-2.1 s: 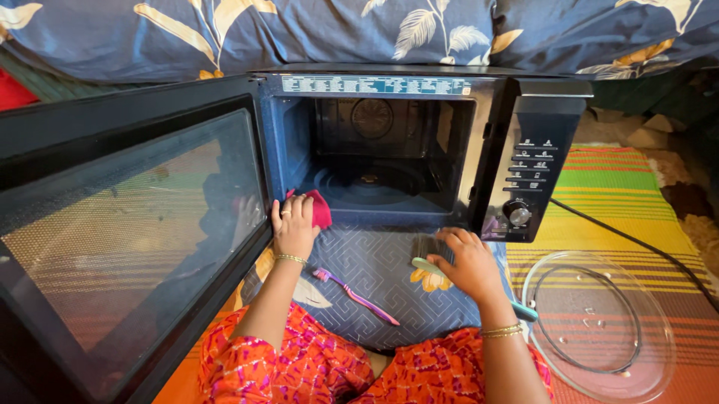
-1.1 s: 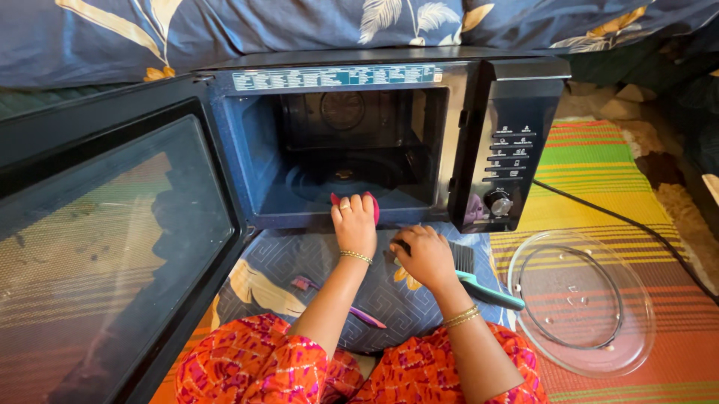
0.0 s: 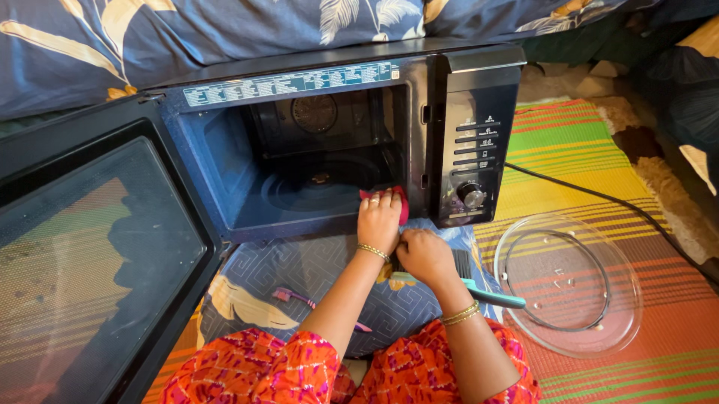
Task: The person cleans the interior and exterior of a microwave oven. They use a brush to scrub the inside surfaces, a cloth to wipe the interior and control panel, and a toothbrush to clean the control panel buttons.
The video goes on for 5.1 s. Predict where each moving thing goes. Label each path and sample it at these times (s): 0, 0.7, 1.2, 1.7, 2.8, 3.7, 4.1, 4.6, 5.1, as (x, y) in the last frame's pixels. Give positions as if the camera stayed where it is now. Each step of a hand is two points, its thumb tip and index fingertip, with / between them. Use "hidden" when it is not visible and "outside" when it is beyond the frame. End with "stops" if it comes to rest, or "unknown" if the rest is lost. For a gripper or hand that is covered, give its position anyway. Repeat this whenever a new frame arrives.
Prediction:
pink cloth: (395, 202) (390, 200) (383, 203) (371, 207) (284, 222) (261, 226) (309, 232) (347, 230) (359, 230)
left hand: (394, 208)/(395, 192) (390, 221)/(392, 194) (382, 218)/(385, 195) (368, 224)/(372, 200) (288, 238)/(282, 212) (271, 246)/(257, 220) (315, 254)/(308, 229) (358, 249)/(353, 225) (372, 249)/(369, 223)
right hand: (403, 243)/(406, 244) (392, 234)/(394, 219) (385, 238)/(386, 217) (377, 242)/(371, 231) (362, 262)/(357, 254) (358, 266)/(353, 259) (355, 263)/(349, 257) (366, 258)/(369, 257) (381, 255)/(387, 257)

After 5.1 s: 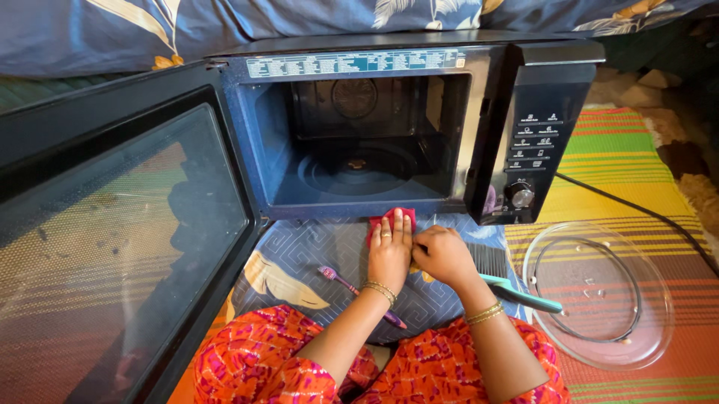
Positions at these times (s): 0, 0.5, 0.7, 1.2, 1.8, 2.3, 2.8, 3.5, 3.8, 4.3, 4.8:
pink cloth: (392, 221) (395, 221) (395, 221) (392, 243) (348, 271) (359, 264) (356, 267) (346, 248) (348, 247) (377, 255) (370, 261)
left hand: (404, 241)/(403, 216) (407, 241)/(407, 216) (407, 243)/(405, 217) (387, 258)/(390, 235) (331, 267)/(330, 240) (338, 263)/(341, 252) (318, 258)/(331, 260) (325, 259)/(319, 249) (328, 258)/(317, 251) (367, 283)/(352, 253) (357, 277)/(351, 275)
right hand: (416, 248)/(421, 251) (419, 249)/(424, 251) (418, 250)/(422, 250) (406, 254)/(405, 243) (360, 273)/(369, 260) (390, 266)/(397, 266) (374, 268)/(372, 248) (390, 255)/(383, 245) (382, 263)/(381, 243) (396, 258)/(394, 252) (378, 279)/(385, 270)

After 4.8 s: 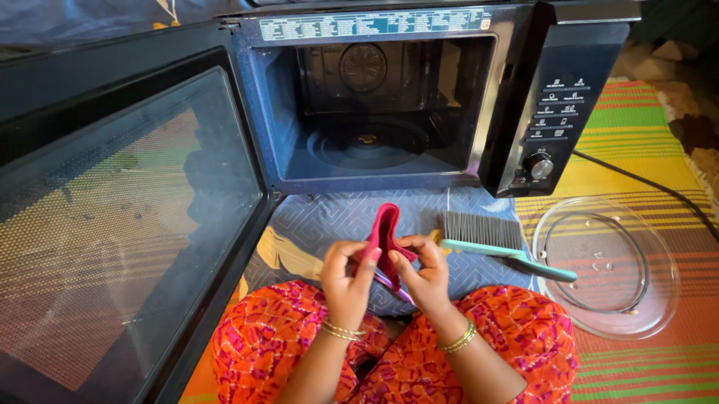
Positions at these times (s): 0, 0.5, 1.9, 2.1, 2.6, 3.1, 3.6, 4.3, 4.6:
pink cloth: (385, 236) (389, 240) (386, 255) (384, 263) (387, 250) (382, 244) (372, 245) (313, 180) (326, 178)
left hand: (374, 251)/(368, 249) (382, 256)/(376, 246) (375, 254)/(375, 240) (355, 244)/(369, 239) (365, 246)/(372, 238) (354, 241)/(362, 233) (360, 243)/(356, 226) (300, 236)/(292, 217) (318, 236)/(292, 216)
right hand: (393, 254)/(399, 245) (394, 256)/(393, 245) (402, 246)/(396, 239) (400, 254)/(398, 264) (410, 254)/(403, 262) (402, 252)/(399, 260) (395, 259)/(394, 222) (286, 214)/(283, 173) (301, 221)/(303, 173)

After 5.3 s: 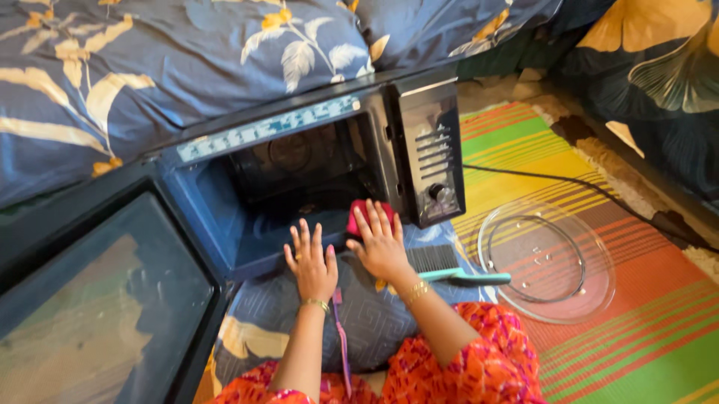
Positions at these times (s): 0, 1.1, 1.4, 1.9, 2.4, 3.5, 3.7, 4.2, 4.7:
pink cloth: (368, 215) (367, 96) (371, 117) (383, 161) (391, 194) (270, 267) (234, 221) (195, 187) (227, 246)
left hand: (330, 247)/(318, 224) (332, 245)/(323, 225) (332, 245)/(322, 226) (333, 246)/(322, 226) (305, 261)/(259, 257) (247, 288)/(269, 261) (247, 288)/(270, 260) (253, 290)/(276, 263) (255, 290)/(274, 265)
right hand: (348, 243)/(358, 208) (368, 122)/(372, 87) (373, 142)/(376, 109) (387, 187)/(390, 155) (385, 218)/(396, 191) (272, 293)/(263, 267) (243, 226)/(236, 205) (197, 198)/(190, 182) (233, 255)/(221, 241)

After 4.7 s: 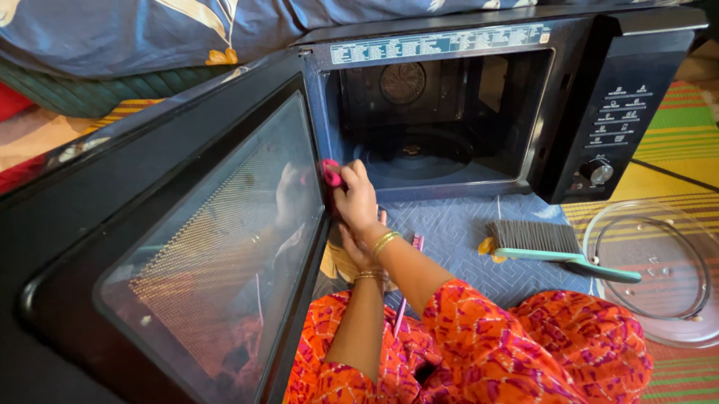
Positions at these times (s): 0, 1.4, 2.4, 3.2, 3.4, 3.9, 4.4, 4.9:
pink cloth: (330, 175) (479, 194) (438, 259) (445, 254) stops
pink and purple toothbrush: (404, 297) (404, 297) (381, 270) (530, 188) (545, 181) (558, 136) (558, 129) (564, 167)
left hand: (337, 225)/(357, 205) (343, 222)/(353, 203) (386, 253)/(379, 243) (521, 186)/(511, 169) (516, 202)/(505, 169) (520, 202)/(508, 167) (507, 207)/(519, 171) (505, 207)/(517, 171)
right hand: (339, 186)/(331, 168) (489, 207)/(488, 198) (454, 256)/(466, 222) (533, 206)/(526, 198) (541, 206)/(546, 185) (543, 173)/(559, 131) (543, 166)/(558, 127) (561, 193)/(573, 163)

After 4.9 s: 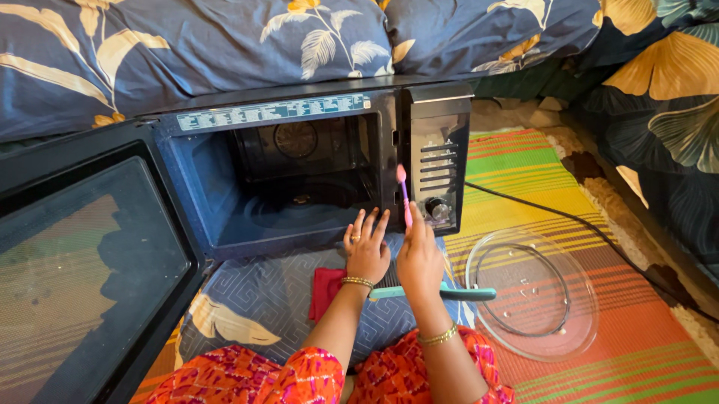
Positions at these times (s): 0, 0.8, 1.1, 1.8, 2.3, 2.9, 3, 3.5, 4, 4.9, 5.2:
pink and purple toothbrush: (407, 208) (407, 226) (415, 221) (474, 210) (467, 203) (478, 203) (460, 198) (439, 193) (472, 189) (442, 189) (471, 185)
left hand: (383, 244)/(387, 212) (384, 243)/(388, 210) (386, 243)/(389, 210) (435, 249)/(412, 209) (430, 252)/(414, 210) (428, 251)/(413, 208) (428, 251)/(413, 209) (429, 254)/(416, 212) (427, 253)/(416, 210) (433, 254)/(421, 212) (425, 251)/(414, 210)
right hand: (409, 230)/(413, 204) (412, 256)/(409, 226) (419, 244)/(423, 220) (465, 228)/(466, 218) (460, 224)/(459, 215) (471, 222)/(469, 215) (457, 219)/(454, 211) (442, 211)/(437, 207) (471, 206)/(468, 207) (448, 207)/(446, 204) (466, 203)/(465, 201)

